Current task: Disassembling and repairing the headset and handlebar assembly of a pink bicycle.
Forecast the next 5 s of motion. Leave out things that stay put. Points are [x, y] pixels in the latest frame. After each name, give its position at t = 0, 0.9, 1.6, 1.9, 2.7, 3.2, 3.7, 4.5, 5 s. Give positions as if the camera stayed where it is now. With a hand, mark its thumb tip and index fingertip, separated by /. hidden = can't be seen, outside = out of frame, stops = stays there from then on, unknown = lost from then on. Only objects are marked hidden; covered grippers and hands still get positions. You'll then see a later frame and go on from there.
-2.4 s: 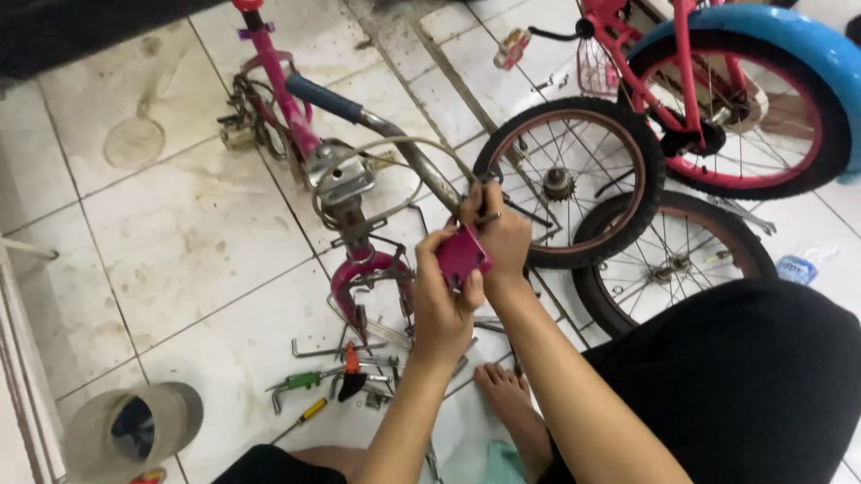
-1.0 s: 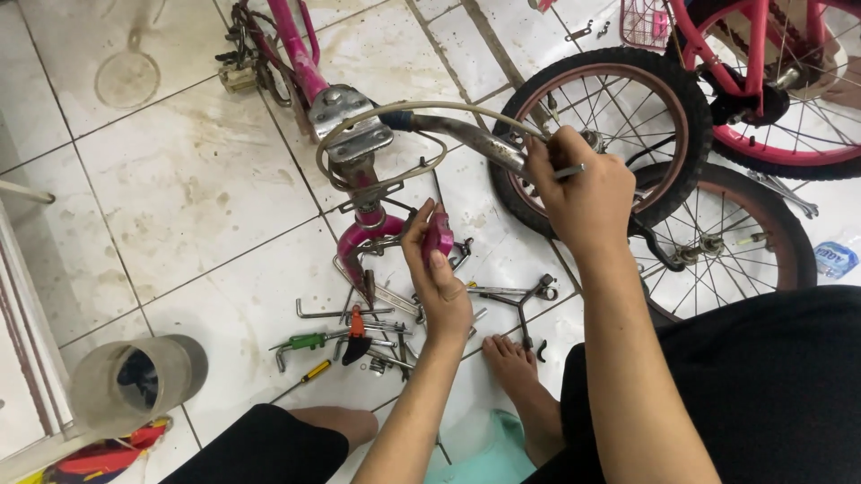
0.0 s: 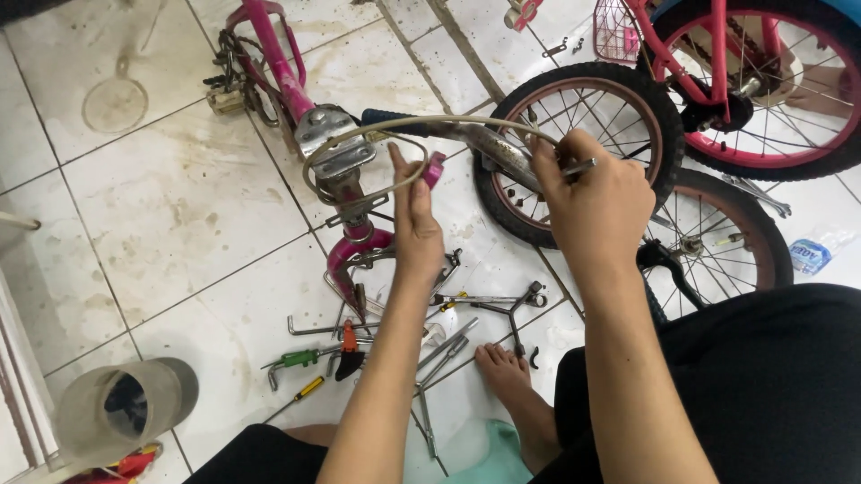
pink stem clamp cap: [433, 169] [398, 109] [457, 297] [406, 273] [369, 334] [329, 379] [331, 396] [275, 424] [319, 421]
metal handlebar with blue grips: [495, 148] [492, 167] [401, 212] [401, 227] [415, 237] stops
silver hex key: [579, 167] [576, 166] [441, 223] [428, 243] [431, 323] [377, 378] [368, 379] [354, 380] [353, 387]
left hand: [416, 181]/[412, 151] [386, 112]/[381, 102] [471, 309]/[447, 277] [428, 281]/[396, 264] [391, 344]/[355, 323] [349, 384]/[323, 368] [338, 408]/[325, 387] [269, 426]/[260, 420] [315, 430]/[307, 415]
right hand: [538, 147]/[556, 172] [524, 152]/[546, 174] [412, 213]/[426, 213] [401, 225]/[409, 229] [412, 298]/[419, 304] [374, 390]/[378, 380] [353, 398]/[364, 392] [366, 407]/[356, 386] [357, 393]/[357, 379]

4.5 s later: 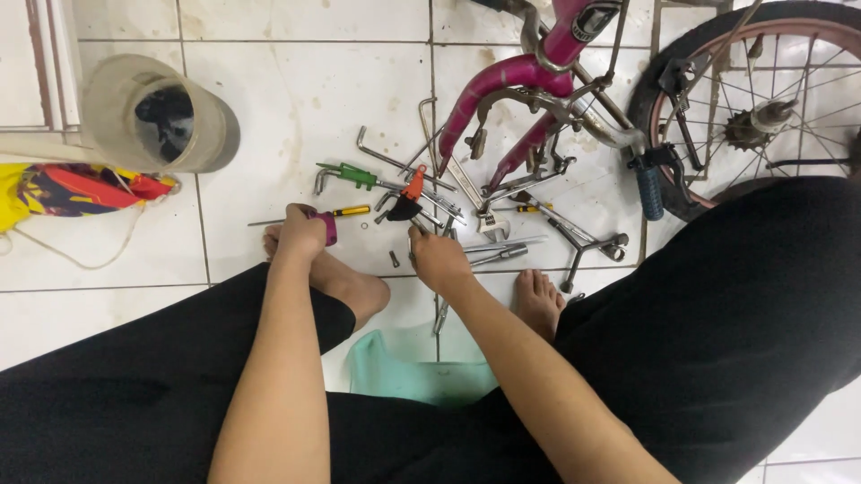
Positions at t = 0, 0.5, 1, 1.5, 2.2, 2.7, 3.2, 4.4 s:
pink stem clamp cap: [324, 227] [370, 248] [387, 243] [392, 242] stops
silver hex key: [418, 229] [414, 235] [424, 241] [426, 235] [467, 198] [506, 163] [764, 52] outside
left hand: [319, 226]/[306, 215] [363, 254]/[357, 237] [372, 257]/[360, 227] [382, 251]/[369, 230] [539, 111]/[522, 71] [524, 98]/[507, 100] outside outside
right hand: [419, 261]/[416, 236] [416, 243]/[419, 229] [424, 252]/[430, 232] [417, 237]/[422, 234] [466, 207]/[464, 204] [514, 176]/[498, 193] [807, 55]/[742, 74] outside

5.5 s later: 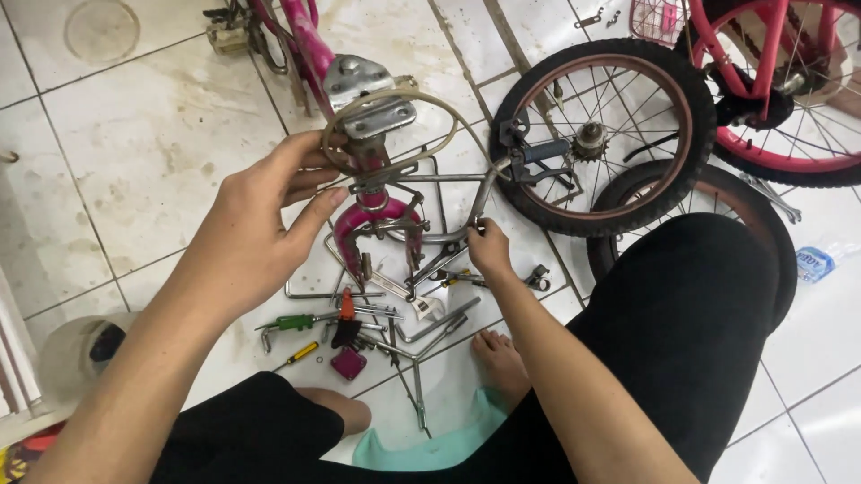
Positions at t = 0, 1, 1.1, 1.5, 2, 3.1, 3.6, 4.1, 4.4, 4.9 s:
metal handlebar with blue grips: [451, 235] [455, 220] [449, 207] [459, 214] [481, 209] [237, 133] outside [19, 185] [103, 224] [143, 237]
silver hex key: [478, 229] [494, 251] [496, 253] [504, 264] stops
left hand: [344, 196]/[337, 137] [341, 212]/[328, 155] [334, 210]/[324, 141] [310, 204]/[305, 153] [294, 212]/[286, 150] unknown
right hand: [472, 228]/[472, 225] [483, 157]/[489, 179] [491, 142]/[498, 168] [546, 114]/[552, 153] unknown

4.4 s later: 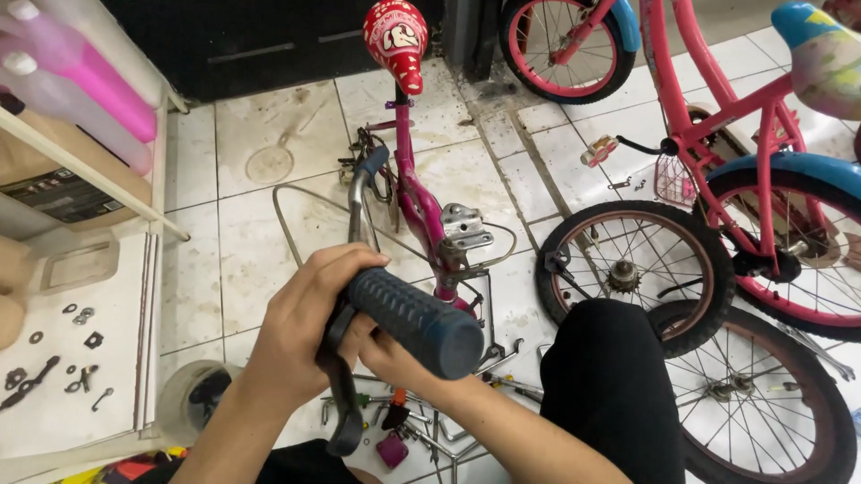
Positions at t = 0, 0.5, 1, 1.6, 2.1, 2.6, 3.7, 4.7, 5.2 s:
metal handlebar with blue grips: [352, 269] [364, 278] [379, 326] [381, 334] [394, 338] [404, 340] [401, 340] [418, 328] [418, 329]
left hand: [368, 305]/[381, 261] [333, 272]/[330, 243] [323, 255]/[295, 230] [322, 257]/[296, 239] [339, 259]/[310, 236] [350, 264]/[324, 240] [362, 270]/[345, 242] [398, 261]/[389, 234] [401, 257]/[392, 227]
right hand: [354, 318]/[370, 321] [337, 335]/[332, 309] [523, 214]/[505, 233] [519, 227]/[513, 207] [511, 255]/[508, 227] [495, 216]/[482, 185] [498, 237]/[483, 237] [450, 235]/[447, 222] [457, 213]/[456, 208]

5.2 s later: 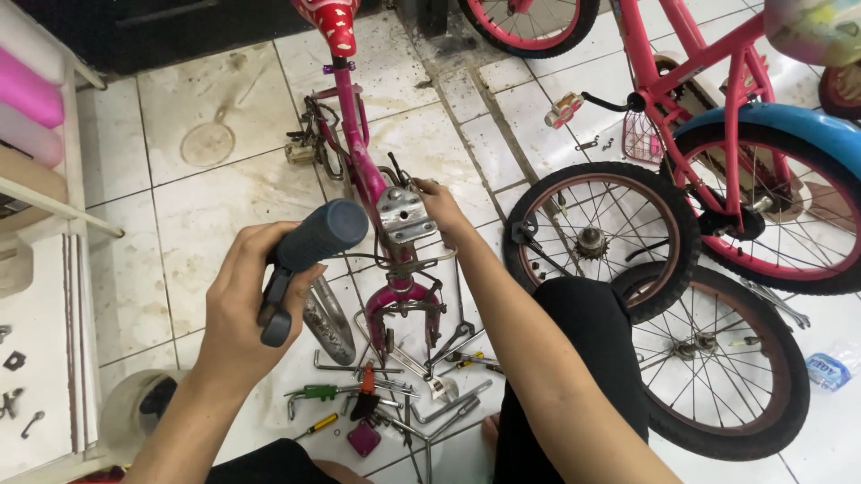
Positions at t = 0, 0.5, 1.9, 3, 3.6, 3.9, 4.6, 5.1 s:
metal handlebar with blue grips: [339, 347] [333, 357] [303, 399] [344, 393] [357, 415] [361, 433] [381, 413] [364, 421]
black brake caliper with cable: [398, 172] [399, 161] [449, 213] hidden hidden hidden [469, 207] [459, 246]
left hand: [314, 262]/[295, 227] [314, 265]/[298, 231] [285, 288]/[260, 250] [428, 360]/[371, 254] [366, 329]/[382, 272] [377, 339]/[392, 287] [433, 363]/[433, 311] [383, 325]/[371, 276]
right hand: [409, 188]/[409, 182] [438, 168]/[434, 155] [413, 261]/[419, 260] [377, 432]/[370, 420] [477, 314]/[473, 321] [452, 244]/[456, 202] [458, 227]/[478, 179] [444, 279]/[504, 177]

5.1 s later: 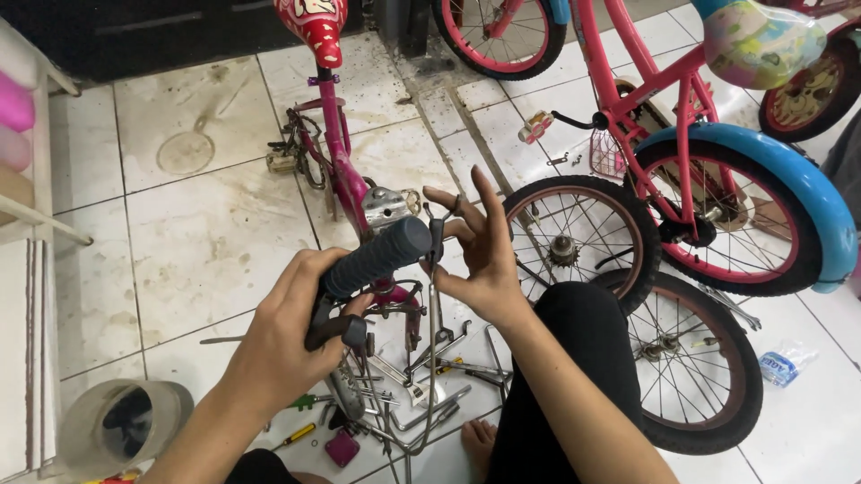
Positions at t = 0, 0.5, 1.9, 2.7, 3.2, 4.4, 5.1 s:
metal handlebar with blue grips: [347, 397] [330, 402] [343, 340] [319, 301] [310, 302] [300, 305] [318, 302]
black brake caliper with cable: [437, 235] [384, 293] [396, 297] [338, 314] [339, 306] [305, 354] [307, 357]
left hand: [366, 307]/[355, 260] [364, 298]/[333, 245] [339, 255]/[289, 219] [237, 204]/[226, 213] [232, 209]/[212, 217] [218, 219]/[207, 233] [236, 220]/[222, 236]
right hand: [424, 267]/[478, 172] [391, 317]/[391, 238] [407, 326]/[373, 247] [356, 319]/[313, 307] [354, 301]/[317, 320] [311, 376]/[292, 328] [313, 377]/[296, 326]

